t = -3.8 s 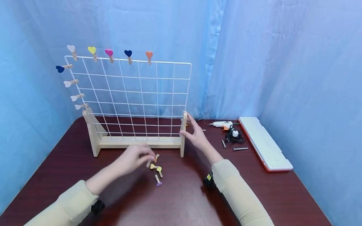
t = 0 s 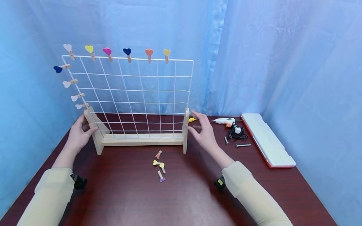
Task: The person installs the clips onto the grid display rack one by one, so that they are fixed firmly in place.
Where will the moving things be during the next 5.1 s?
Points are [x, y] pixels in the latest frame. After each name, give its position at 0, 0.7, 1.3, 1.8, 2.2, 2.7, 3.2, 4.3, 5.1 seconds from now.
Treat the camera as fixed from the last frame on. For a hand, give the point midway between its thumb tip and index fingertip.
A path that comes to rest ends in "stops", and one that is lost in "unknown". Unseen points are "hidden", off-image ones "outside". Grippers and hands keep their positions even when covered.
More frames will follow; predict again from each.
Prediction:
purple heart clip: [161, 176] [161, 176] [164, 178] [172, 140] [186, 83] [188, 51] [184, 56] stops
right hand: [192, 120] [163, 174] [166, 180] [173, 140] [187, 82] [190, 45] [185, 53] [165, 153] [167, 160]

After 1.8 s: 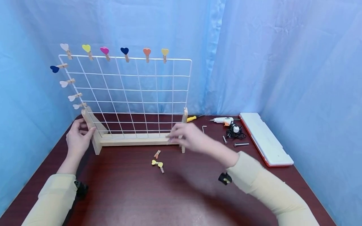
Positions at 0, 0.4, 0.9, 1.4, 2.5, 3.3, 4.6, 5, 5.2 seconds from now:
purple heart clip: [170, 139] [184, 83] [186, 50] [182, 55] stops
yellow heart clip: [161, 167] [161, 167] [161, 167] [161, 167] [161, 167] [165, 161] [194, 71] stops
right hand: [171, 139] [185, 81] [187, 44] [183, 53] [163, 153] [166, 160] [201, 69] [199, 71] [199, 73]

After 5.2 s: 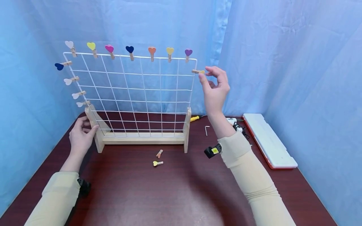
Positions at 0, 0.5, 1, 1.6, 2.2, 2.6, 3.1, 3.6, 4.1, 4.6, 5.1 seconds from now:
yellow heart clip: [157, 164] [157, 164] [156, 163] [165, 163] [185, 122] [197, 97] [197, 87] stops
right hand: [205, 73] [164, 131] [156, 162] [164, 162] [190, 122] [204, 97] [204, 88] [203, 87] [185, 109] [161, 153] [162, 158]

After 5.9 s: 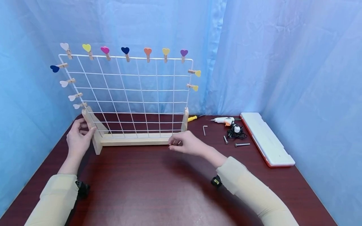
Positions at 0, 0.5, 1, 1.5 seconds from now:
orange heart clip: [172, 145] [193, 116] [196, 102] [191, 100]
right hand: [173, 146] [197, 117] [202, 102] [196, 100]

